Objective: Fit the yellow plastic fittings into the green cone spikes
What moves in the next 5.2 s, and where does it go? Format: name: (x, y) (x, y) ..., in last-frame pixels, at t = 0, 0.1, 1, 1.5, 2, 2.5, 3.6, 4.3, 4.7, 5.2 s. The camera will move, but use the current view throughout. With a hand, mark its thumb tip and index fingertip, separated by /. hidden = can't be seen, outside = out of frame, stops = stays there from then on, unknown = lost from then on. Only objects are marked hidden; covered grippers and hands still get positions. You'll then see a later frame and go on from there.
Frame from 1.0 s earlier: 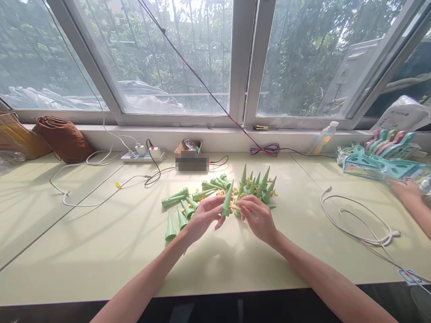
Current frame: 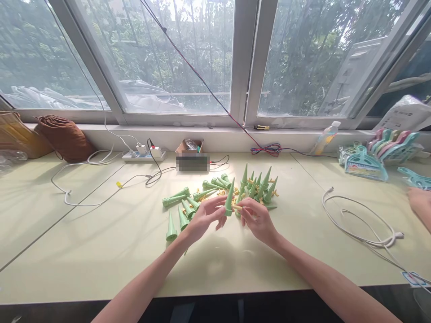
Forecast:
green cone spike: (230, 200) (229, 200) (230, 200) (230, 202) (231, 202) (245, 191) (237, 197) stops
yellow plastic fitting: (237, 207) (237, 207) (238, 206) (239, 207) (240, 206) (252, 198) (246, 200) stops
left hand: (227, 208)/(235, 196) (227, 208)/(235, 196) (228, 211)/(233, 196) (233, 216)/(238, 202) (234, 214)/(239, 205) (245, 207)/(243, 204) (237, 207)/(239, 203) stops
right hand: (241, 209)/(235, 210) (241, 209)/(235, 210) (239, 209)/(237, 209) (240, 210)/(237, 210) (241, 209)/(237, 209) (252, 202)/(250, 201) (248, 203)/(245, 205) (247, 203)/(245, 206) (245, 205)/(244, 207) (248, 202)/(247, 206)

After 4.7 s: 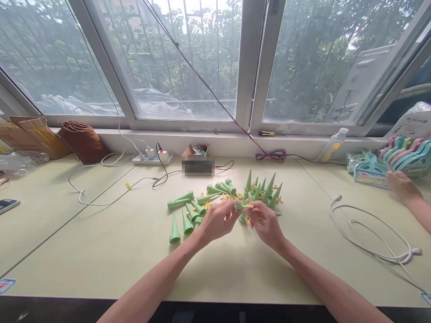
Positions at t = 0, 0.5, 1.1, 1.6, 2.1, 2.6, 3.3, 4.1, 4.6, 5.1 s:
green cone spike: (240, 205) (242, 205) (241, 209) (242, 211) (244, 215) (244, 216) (243, 215) (242, 211) stops
left hand: (241, 211)/(242, 210) (241, 210)/(240, 210) (240, 201)/(243, 208) (242, 204)/(243, 207) (245, 208)/(242, 201) (244, 211)/(242, 200) (244, 212)/(244, 201) stops

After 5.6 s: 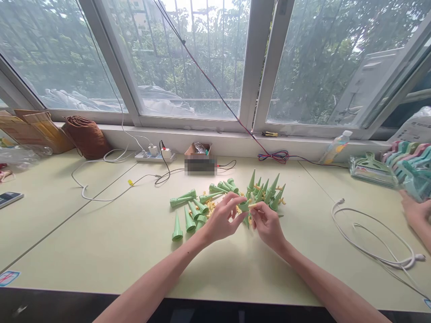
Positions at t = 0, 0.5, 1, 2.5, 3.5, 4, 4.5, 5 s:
left hand: (245, 214)/(248, 202) (244, 213)/(249, 204) (244, 213)/(248, 203) (240, 198)/(242, 215) (240, 198)/(239, 216) (242, 200)/(241, 215) (243, 203)/(244, 209) (244, 209)/(246, 202)

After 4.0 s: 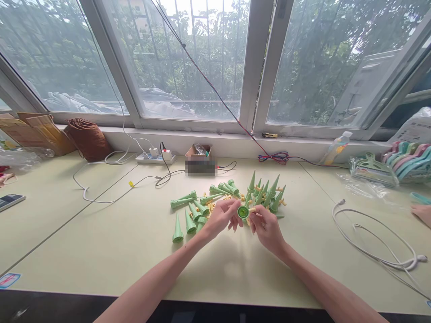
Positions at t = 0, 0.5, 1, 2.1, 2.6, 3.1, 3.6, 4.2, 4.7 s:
green cone spike: (243, 213) (243, 214) (245, 213) (244, 202) (245, 204) (245, 208) (243, 209) (244, 211) (245, 214)
left hand: (242, 201)/(241, 216) (243, 204)/(245, 210) (244, 210)/(246, 203) (245, 215)/(243, 196) (244, 214)/(246, 204) (243, 214)/(248, 208) (238, 206)/(242, 200) (241, 202)/(245, 206) (245, 207)/(245, 203)

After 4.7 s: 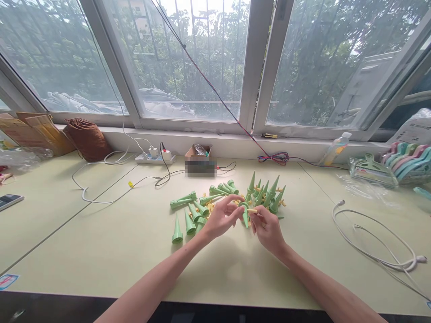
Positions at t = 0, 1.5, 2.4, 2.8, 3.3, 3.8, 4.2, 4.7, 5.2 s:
left hand: (245, 208)/(245, 204) (241, 215)/(250, 207) (239, 205)/(239, 201) (238, 200)/(236, 216) (238, 200)/(239, 227) (238, 199)/(241, 219) (243, 203)/(246, 215) (243, 210)/(248, 208) (243, 210)/(248, 206)
right hand: (252, 213)/(252, 220) (251, 213)/(253, 221) (250, 213)/(250, 220) (249, 214)/(248, 222) (248, 215)/(249, 224) (247, 217)/(247, 225) (248, 217)/(249, 226) (247, 217)/(250, 227) (245, 219)/(251, 228)

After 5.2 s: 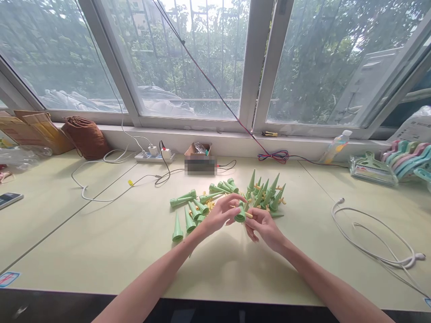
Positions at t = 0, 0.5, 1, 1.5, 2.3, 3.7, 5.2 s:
green cone spike: (240, 214) (240, 212) (240, 213) (243, 213) (244, 206) (247, 212) (239, 217)
left hand: (242, 208)/(247, 204) (241, 204)/(247, 206) (242, 206)/(247, 208) (243, 211)/(250, 207) (244, 213)/(248, 194) (242, 212)/(252, 207) (243, 202)/(238, 208)
right hand: (244, 217)/(251, 226) (245, 217)/(249, 226) (247, 216)/(250, 227) (249, 215)/(254, 225) (250, 212)/(258, 223) (249, 209)/(255, 218) (245, 213)/(248, 218)

